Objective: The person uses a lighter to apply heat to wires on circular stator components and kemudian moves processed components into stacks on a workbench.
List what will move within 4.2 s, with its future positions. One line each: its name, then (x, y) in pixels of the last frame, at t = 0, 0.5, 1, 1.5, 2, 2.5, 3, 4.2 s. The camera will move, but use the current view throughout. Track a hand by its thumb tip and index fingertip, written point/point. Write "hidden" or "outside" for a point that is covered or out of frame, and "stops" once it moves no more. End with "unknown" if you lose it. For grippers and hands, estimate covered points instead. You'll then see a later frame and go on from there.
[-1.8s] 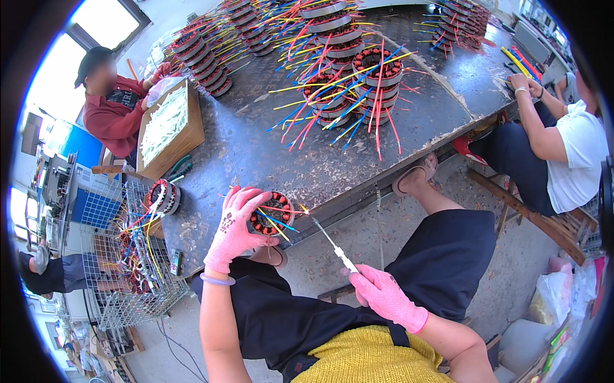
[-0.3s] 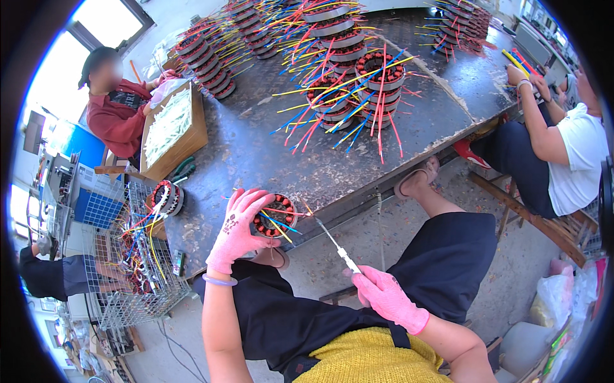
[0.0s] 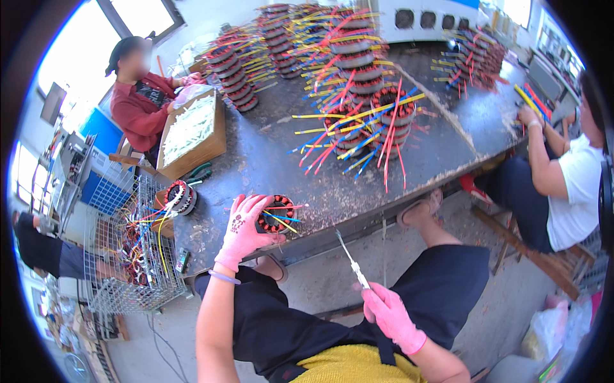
white-handled torch lighter: (358, 273) (412, 260) (428, 252) (430, 254) (428, 254) (447, 245) (449, 247) (360, 276)
circular stator with colored wires: (274, 214) (262, 155) (259, 147) stops
circular stator with colored wires: (351, 23) (351, 23) (351, 23) (351, 23) (351, 23) (351, 23) (351, 23) (272, 217)
left hand: (281, 239)/(271, 198) (276, 170)/(255, 144) (284, 131)/(275, 118) (358, 140)/(333, 106) (353, 141)/(328, 103) (345, 56)/(336, 36) (348, 60)/(336, 42) (286, 240)/(271, 216)
right hand: (365, 292)/(354, 289) (414, 278)/(409, 294) (431, 272)/(424, 288) (435, 273)/(427, 291) (433, 275)/(423, 288) (450, 264)/(442, 284) (453, 266)/(441, 277) (366, 294)/(356, 292)

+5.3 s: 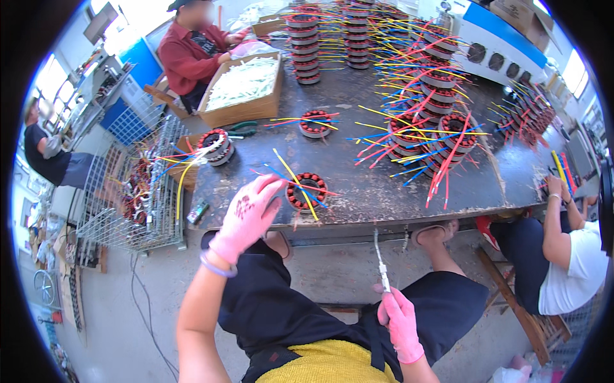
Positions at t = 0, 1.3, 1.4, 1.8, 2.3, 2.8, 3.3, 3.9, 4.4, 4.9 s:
white-handled torch lighter: (384, 275) (385, 277) (383, 276) (378, 278) (365, 281) (362, 283) (361, 283) stops
circular stator with colored wires: (306, 191) (306, 191) (306, 191) (308, 192) (313, 204) stops
left hand: (279, 207)/(286, 185) (296, 220)/(308, 233) (298, 222)/(309, 234) (291, 218)/(304, 172) (314, 230)/(311, 181) stops
right hand: (386, 294)/(374, 288) (387, 296)/(375, 291) (386, 297)/(374, 291) (381, 296)/(368, 291) (369, 300)/(359, 295) (365, 302)/(356, 298) (364, 302)/(354, 298) stops

